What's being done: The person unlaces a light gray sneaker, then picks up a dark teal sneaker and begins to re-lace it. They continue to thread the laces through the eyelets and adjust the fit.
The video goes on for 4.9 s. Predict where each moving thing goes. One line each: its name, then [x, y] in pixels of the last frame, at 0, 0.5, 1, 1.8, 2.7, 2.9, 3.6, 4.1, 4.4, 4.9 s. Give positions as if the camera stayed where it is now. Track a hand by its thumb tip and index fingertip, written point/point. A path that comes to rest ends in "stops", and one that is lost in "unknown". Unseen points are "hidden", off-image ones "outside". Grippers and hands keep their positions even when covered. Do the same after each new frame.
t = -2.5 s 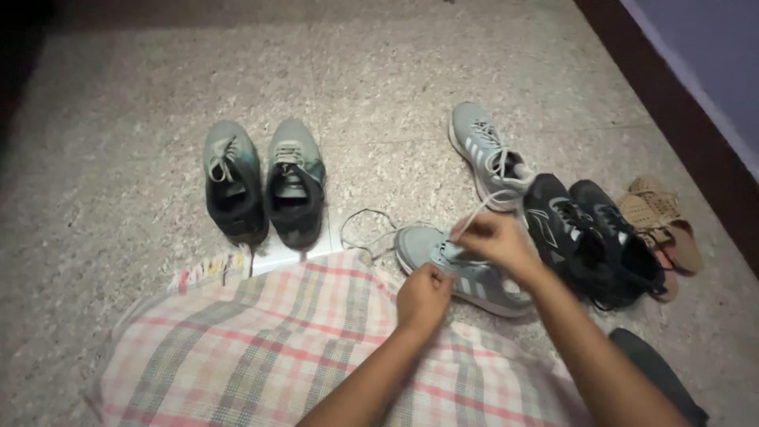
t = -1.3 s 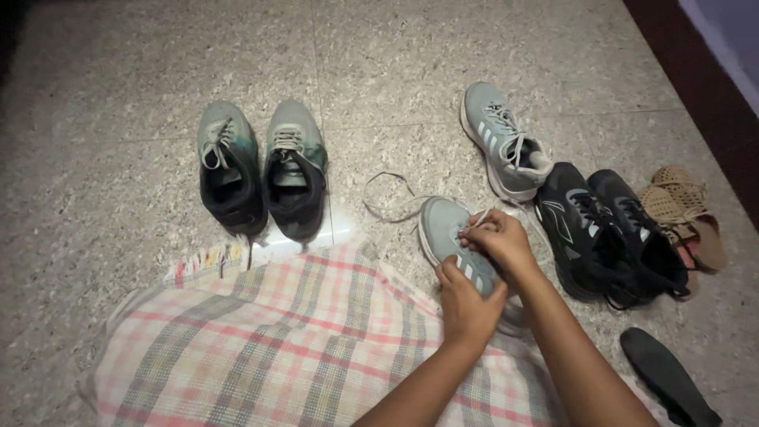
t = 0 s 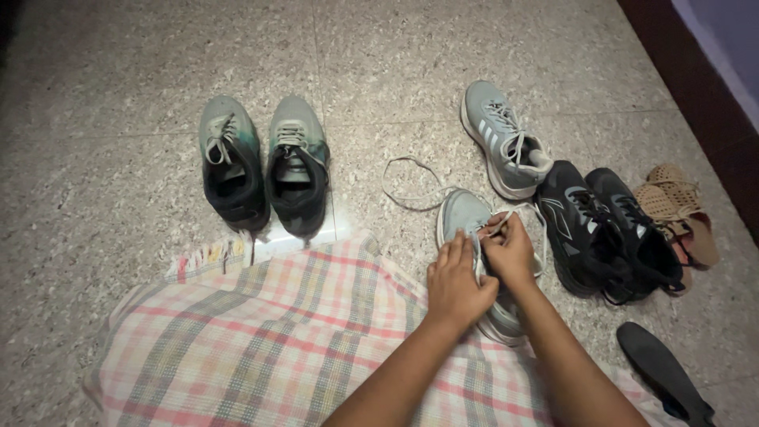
light gray sneaker with white stripes: [484, 263] [484, 265] [485, 264] [488, 268] [507, 266] [508, 264] [508, 272] [508, 274] [507, 278] [500, 289]
light gray shoelace: [486, 225] [487, 227] [485, 230] [480, 225] [482, 233] [482, 232] [380, 233] [363, 242] [375, 253] [420, 244]
left hand: [485, 279]/[464, 237] [488, 280]/[463, 237] [486, 281]/[459, 230] [465, 233]/[460, 233] [467, 240]/[456, 235] [468, 239]/[465, 239] [154, 213]/[149, 222] [80, 245]/[72, 252] [204, 229]/[180, 219] [447, 210]/[425, 206]
right hand: [482, 236]/[490, 223] [477, 239]/[486, 229] [478, 239]/[492, 232] [478, 240]/[488, 237] [488, 269]/[504, 265] [484, 272]/[502, 268] [484, 270]/[505, 269] [481, 271]/[502, 271] [480, 281]/[496, 272] [476, 297]/[488, 285]

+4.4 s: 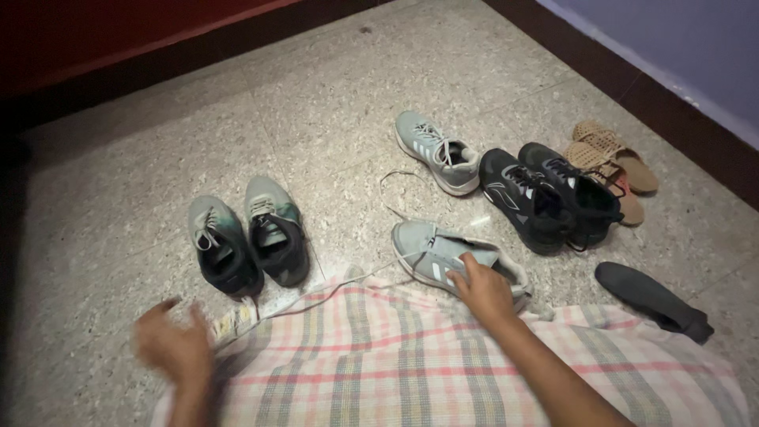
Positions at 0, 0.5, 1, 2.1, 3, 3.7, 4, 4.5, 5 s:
light gray sneaker with white stripes: [457, 262] [452, 273] [456, 273] [443, 276] [443, 276] [443, 276] [443, 276] [444, 281] [458, 282]
light gray shoelace: [350, 280] [396, 260] [426, 243] [417, 295] [429, 283] [436, 287] [438, 290] [436, 271] [449, 283]
left hand: [197, 308]/[174, 305] [408, 222]/[391, 224] [434, 191]/[442, 175] [423, 341]/[428, 327] [434, 346]/[437, 341] [427, 342]/[430, 341] [425, 343]/[427, 345] [417, 243]/[412, 243] [433, 260]/[428, 262]
right hand: [448, 274]/[462, 261] [448, 289]/[457, 275] [458, 261]/[452, 254] [468, 276]/[454, 264] [438, 366]/[434, 298] [443, 343]/[437, 336] [448, 299]/[449, 293] [434, 250]/[434, 243] [436, 248]/[438, 245]

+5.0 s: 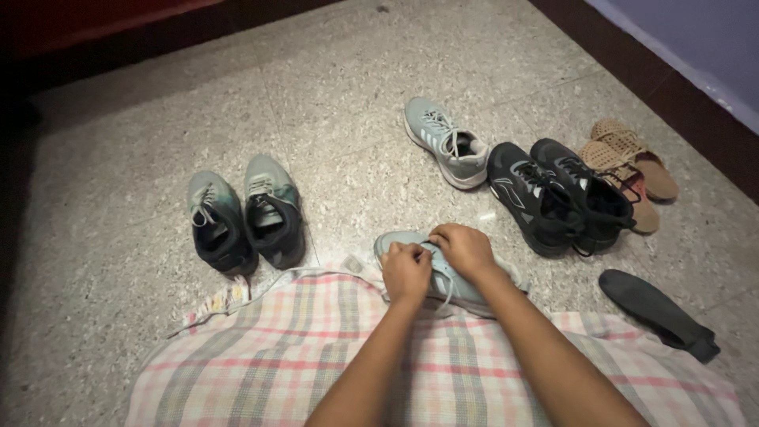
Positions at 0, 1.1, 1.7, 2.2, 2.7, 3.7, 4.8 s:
light gray sneaker with white stripes: [448, 275] [437, 264] [435, 266] [429, 259] [460, 259] [496, 256] [443, 237]
light gray shoelace: [441, 275] [413, 258] [417, 251] [424, 248] [455, 234] [516, 226] [498, 264]
left hand: [427, 251]/[422, 252] [421, 246]/[419, 247] [423, 246]/[421, 246] [462, 271]/[440, 239] [475, 283]/[472, 264] [472, 278]/[476, 264] [414, 253]/[425, 248]
right hand: [431, 239]/[433, 236] [428, 242]/[426, 240] [422, 237]/[424, 235] [443, 225]/[444, 226] [497, 224]/[492, 222] outside/[753, 278] outside

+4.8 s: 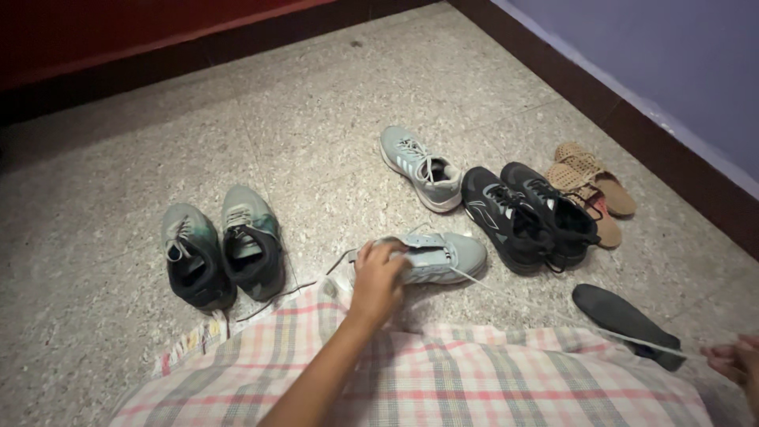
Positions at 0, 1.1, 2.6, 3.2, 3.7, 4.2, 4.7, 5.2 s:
left hand: [397, 276]/[408, 270] [366, 345]/[360, 323] [294, 352]/[286, 343] outside [178, 356]/[167, 357] [306, 295]/[306, 293] [291, 311]/[293, 310] [360, 263]/[370, 253]
right hand: [727, 335]/[734, 328] [633, 375]/[648, 366] [555, 380]/[560, 355] unknown

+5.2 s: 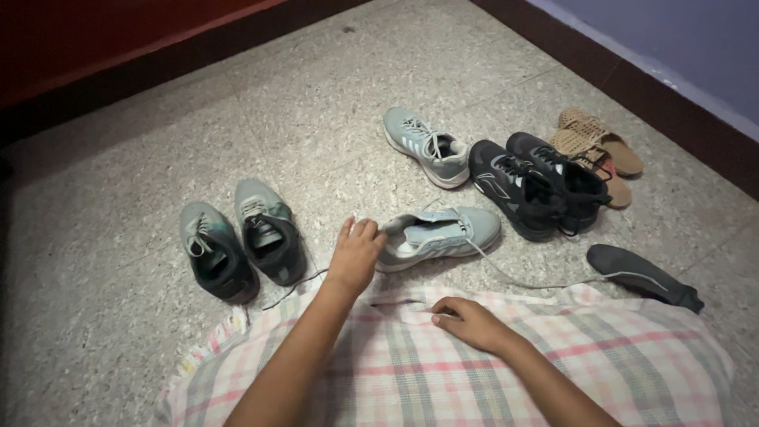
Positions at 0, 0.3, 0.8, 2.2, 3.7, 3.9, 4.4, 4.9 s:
light gray sneaker with white stripes: [436, 236] [437, 244] [428, 244] [423, 246] [427, 269] [420, 269] stops
light gray shoelace: [477, 247] [477, 247] [477, 247] [477, 247] [504, 279] [512, 279] [459, 279] [443, 253]
left hand: [369, 250]/[378, 239] [403, 270]/[411, 257] [434, 302]/[428, 291] [442, 256]/[409, 249] [394, 281]/[394, 249] [395, 281]/[389, 250] [426, 261]/[426, 245] [427, 250]/[424, 251]
right hand: [435, 319]/[435, 315] [446, 295]/[447, 290] [433, 276]/[427, 256] [439, 277]/[438, 260] [656, 254]/[646, 247] [715, 251]/[707, 251] [492, 240]/[486, 221] [441, 261]/[444, 259]

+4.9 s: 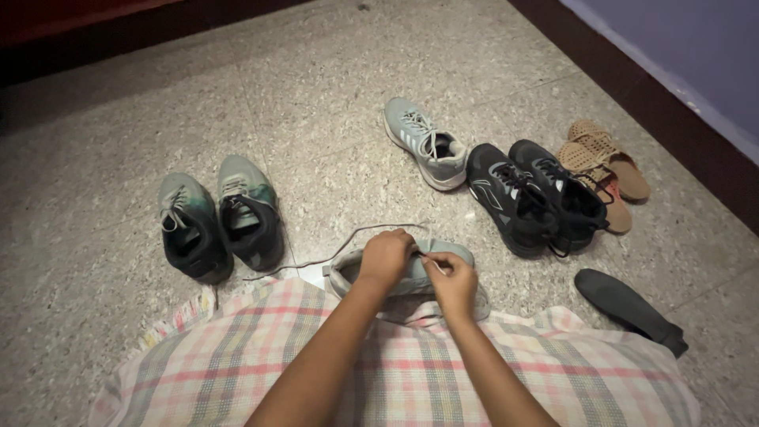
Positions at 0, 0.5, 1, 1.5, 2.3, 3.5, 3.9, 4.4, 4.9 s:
light gray sneaker with white stripes: [403, 270] [404, 271] [403, 271] [401, 271] [404, 275] [389, 266] [388, 268] [392, 271] [396, 277]
light gray shoelace: [425, 256] [422, 254] [422, 254] [421, 252] [438, 280] [413, 268] [429, 242] [482, 228] [489, 244]
left hand: [413, 247]/[410, 248] [417, 246]/[411, 247] [418, 246]/[412, 247] [416, 248]/[413, 248] [431, 258]/[417, 253] [409, 253]/[394, 240] [391, 281]/[391, 278] [392, 285]/[391, 284] [393, 288]/[392, 285]
right hand: [426, 261]/[430, 259] [423, 260]/[430, 264] [421, 258]/[426, 260] [418, 258]/[423, 254] [458, 270]/[458, 257] [408, 249]/[408, 244] [476, 197]/[469, 197] [620, 170]/[612, 175] [637, 193]/[634, 200]

